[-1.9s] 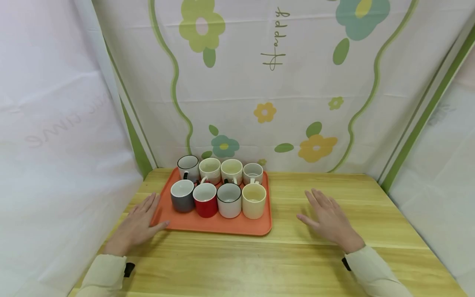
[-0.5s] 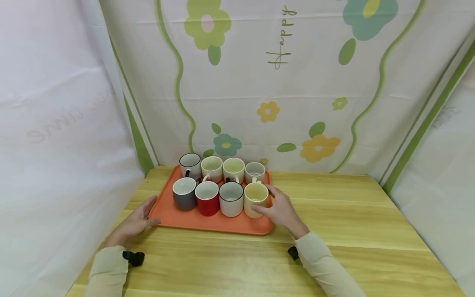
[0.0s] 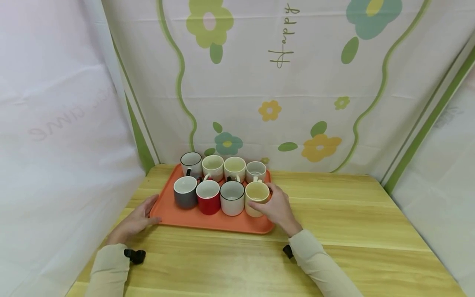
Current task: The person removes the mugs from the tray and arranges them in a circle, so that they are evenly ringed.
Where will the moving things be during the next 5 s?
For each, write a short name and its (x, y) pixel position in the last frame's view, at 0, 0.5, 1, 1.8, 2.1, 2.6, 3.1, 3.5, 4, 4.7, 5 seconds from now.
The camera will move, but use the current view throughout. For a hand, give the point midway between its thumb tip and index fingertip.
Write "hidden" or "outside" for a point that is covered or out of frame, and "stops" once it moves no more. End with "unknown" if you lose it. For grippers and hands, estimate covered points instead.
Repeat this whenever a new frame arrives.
pale yellow mug: (257, 199) (257, 199) (267, 195) (307, 182) (310, 178) (315, 179) stops
right hand: (255, 195) (256, 195) (268, 190) (310, 176) (313, 172) (319, 173) (323, 168) (306, 165) (262, 181) (233, 193) (227, 195)

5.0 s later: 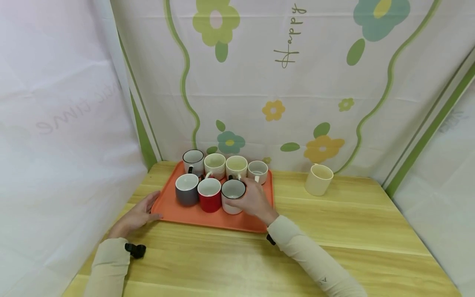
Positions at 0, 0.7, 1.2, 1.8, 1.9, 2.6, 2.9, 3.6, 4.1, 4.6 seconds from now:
white mug with black rim and handle: (233, 196) (233, 197) (240, 200) (278, 196) (285, 196) (300, 192) (301, 190) stops
right hand: (228, 193) (228, 193) (236, 195) (276, 191) (283, 190) (301, 186) (304, 184) (306, 182) (292, 179) (239, 187)

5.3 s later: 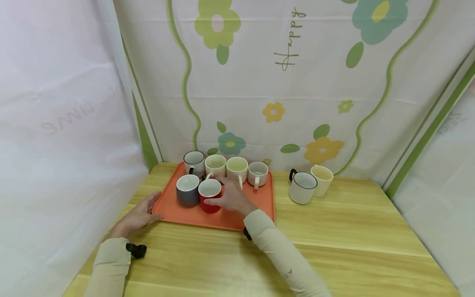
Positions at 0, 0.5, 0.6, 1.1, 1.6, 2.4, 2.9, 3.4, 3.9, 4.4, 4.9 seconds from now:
red mug with white inside: (210, 196) (211, 196) (211, 197) (230, 204) (290, 216) (351, 202) (348, 187) (343, 188) stops
right hand: (206, 192) (206, 193) (206, 192) (227, 200) (290, 213) (355, 199) (352, 183) (347, 184) (345, 184) (340, 170) (273, 172)

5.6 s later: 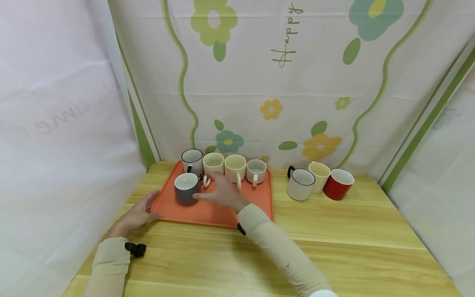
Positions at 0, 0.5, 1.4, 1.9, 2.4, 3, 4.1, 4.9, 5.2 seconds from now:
dark gray mug with white inside: (188, 189) (187, 188) (187, 191) (200, 203) (257, 212) (341, 219) (358, 204) stops
right hand: (197, 184) (185, 187) (184, 188) (196, 202) (256, 209) (344, 214) (363, 203) (356, 189) (320, 187)

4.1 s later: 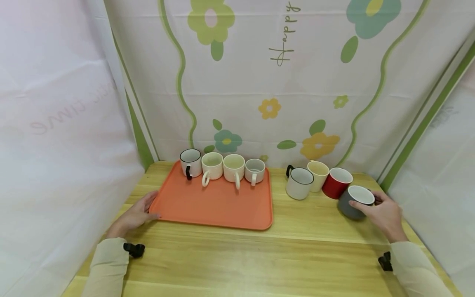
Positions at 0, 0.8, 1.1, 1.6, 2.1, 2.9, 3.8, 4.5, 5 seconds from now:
short off-white mug: (255, 170) (255, 170) (255, 170) (255, 170) (255, 170) (255, 173) (292, 199) (352, 224) (355, 224)
right hand: (362, 201) (355, 187) (319, 185) (269, 178) (258, 175) (258, 182) (306, 208) (378, 240) unknown

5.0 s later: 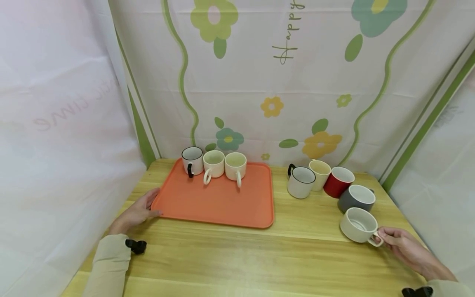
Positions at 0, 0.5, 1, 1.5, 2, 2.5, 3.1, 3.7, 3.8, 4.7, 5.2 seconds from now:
cream mug with ring handle: (235, 166) (235, 166) (235, 166) (235, 166) (235, 166) (236, 165) (239, 178) (268, 193) (282, 196) (331, 223) hidden

